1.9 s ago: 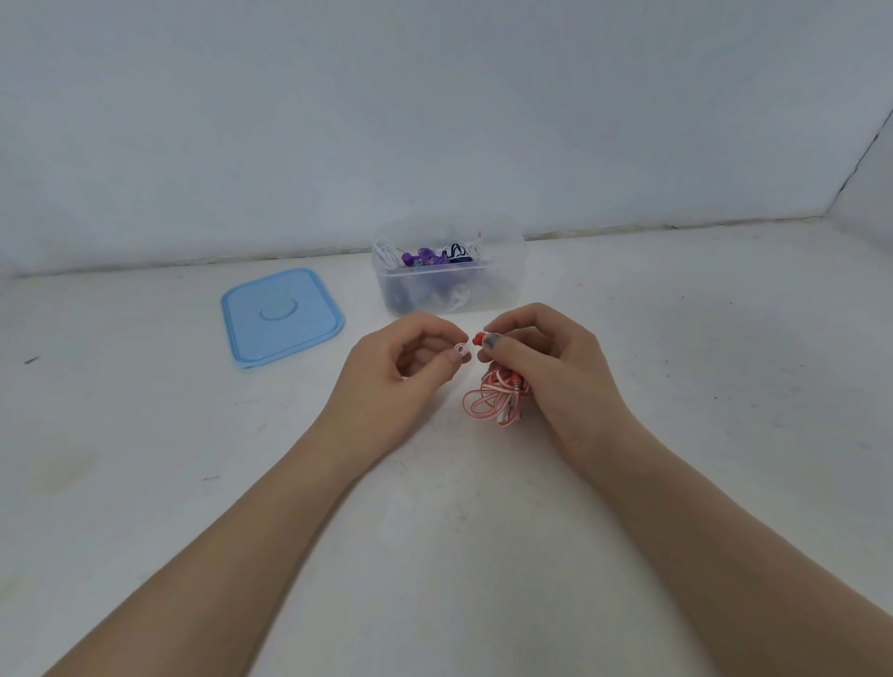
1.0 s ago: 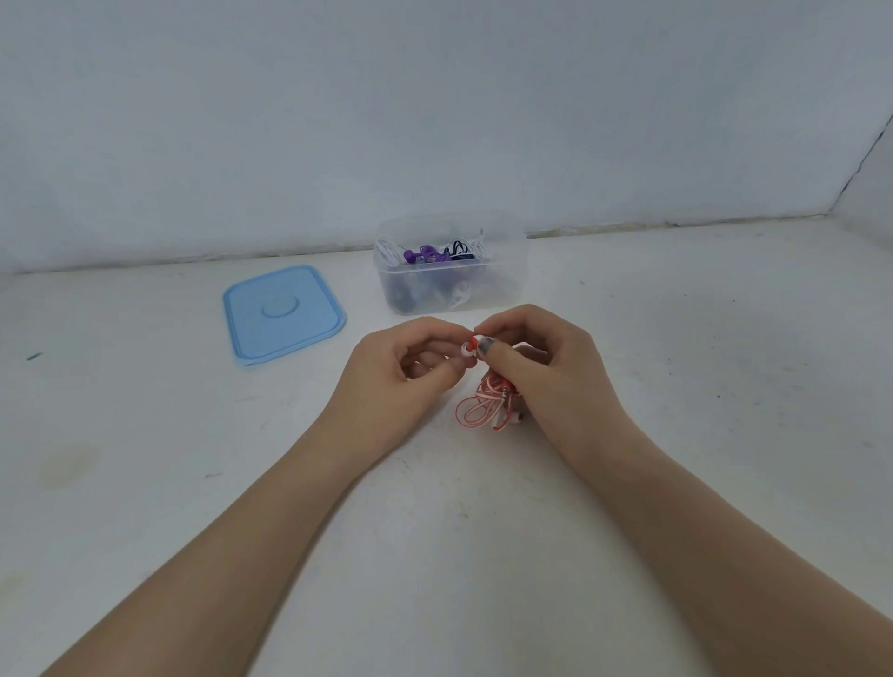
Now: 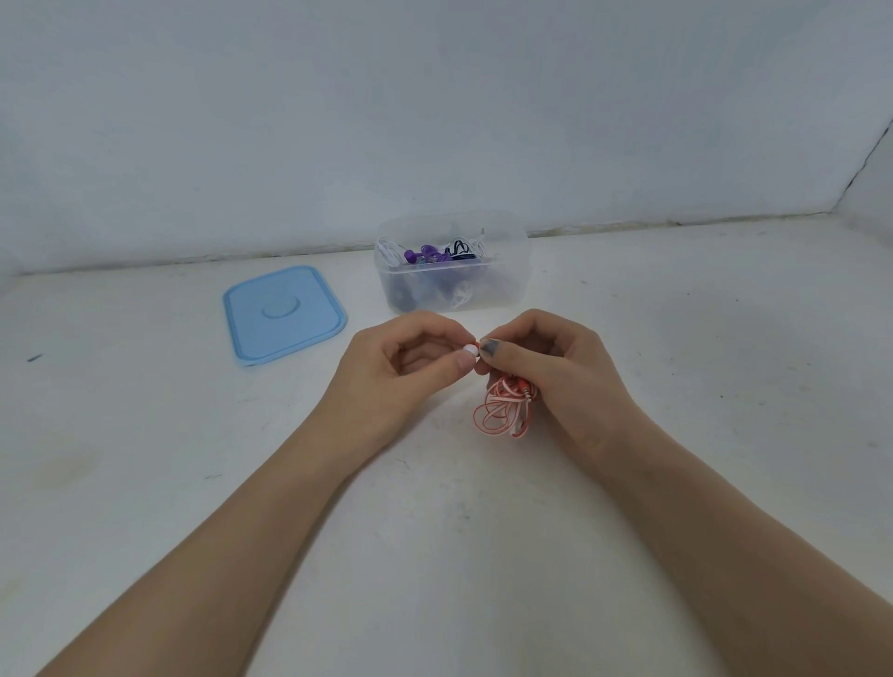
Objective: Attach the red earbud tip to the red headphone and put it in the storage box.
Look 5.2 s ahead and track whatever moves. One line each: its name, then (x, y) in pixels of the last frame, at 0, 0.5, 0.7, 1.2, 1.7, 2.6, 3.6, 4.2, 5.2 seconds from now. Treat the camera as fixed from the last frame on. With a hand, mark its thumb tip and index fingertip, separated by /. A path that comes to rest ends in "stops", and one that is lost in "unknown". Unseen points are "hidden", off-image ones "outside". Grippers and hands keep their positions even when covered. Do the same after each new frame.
red wired earphones: (507, 402) (504, 403) (510, 401) (517, 398) (522, 396) (507, 397) (487, 399) (465, 406) (462, 148)
left hand: (467, 357)/(469, 350) (463, 356)/(466, 349) (464, 354)/(464, 345) (469, 345)/(472, 341) (472, 350)/(472, 350) (463, 348)/(458, 353) (462, 343)/(459, 344) (443, 337)/(448, 344) (424, 167)/(446, 174)
right hand: (486, 349)/(486, 352) (481, 350)/(481, 356) (480, 349)/(483, 357) (481, 343)/(485, 359) (480, 339)/(484, 357) (478, 347)/(476, 360) (478, 352)/(473, 340) (466, 366)/(458, 349) (487, 159)/(480, 154)

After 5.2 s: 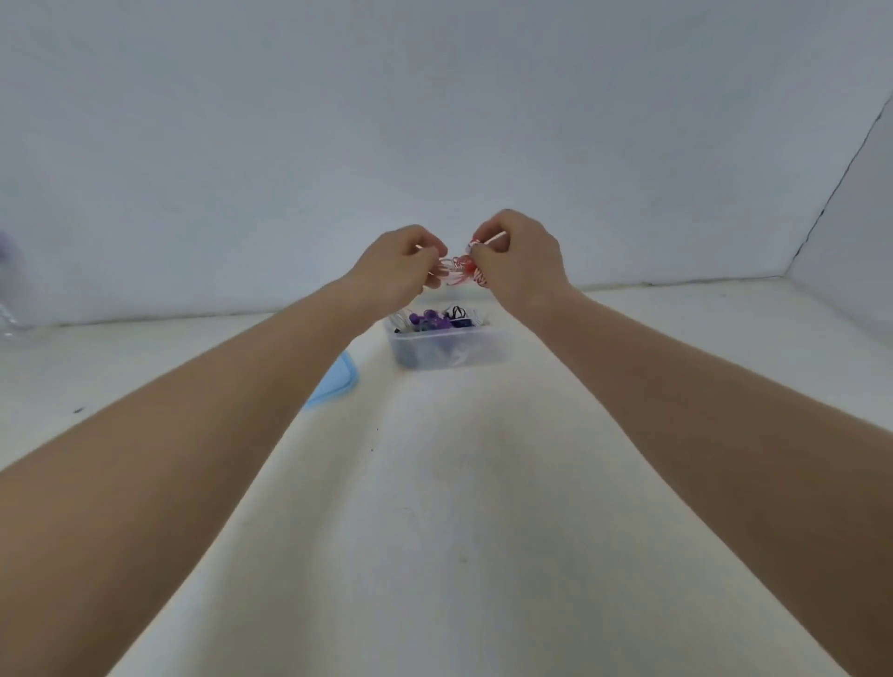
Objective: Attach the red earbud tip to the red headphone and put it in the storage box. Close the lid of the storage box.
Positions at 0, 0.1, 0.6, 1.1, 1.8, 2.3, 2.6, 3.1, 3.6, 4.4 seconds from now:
red wired earphones: (459, 268) (446, 267) hidden hidden (451, 323) stops
blue plastic lid: (333, 380) (333, 380) (333, 380) (333, 380) (316, 304) (461, 256) (453, 301) (447, 292) (446, 296) (445, 300)
left hand: (428, 253)/(446, 256) (419, 258)/(435, 263) (342, 338)/(281, 308) (341, 373)/(263, 328) (315, 307)/(296, 281) (420, 278)/(446, 257) (451, 333)/(455, 298) (435, 327)/(437, 288) (434, 330)/(425, 285) (427, 332)/(417, 293)
right hand: (480, 247)/(474, 243) (469, 252)/(458, 254) (424, 285)/(423, 293) (410, 314)/(416, 319) (422, 271)/(416, 284) (523, 218)/(508, 245) (504, 293)/(507, 281) (506, 277)/(506, 260) (505, 280)/(499, 265) (504, 283)/(500, 270)

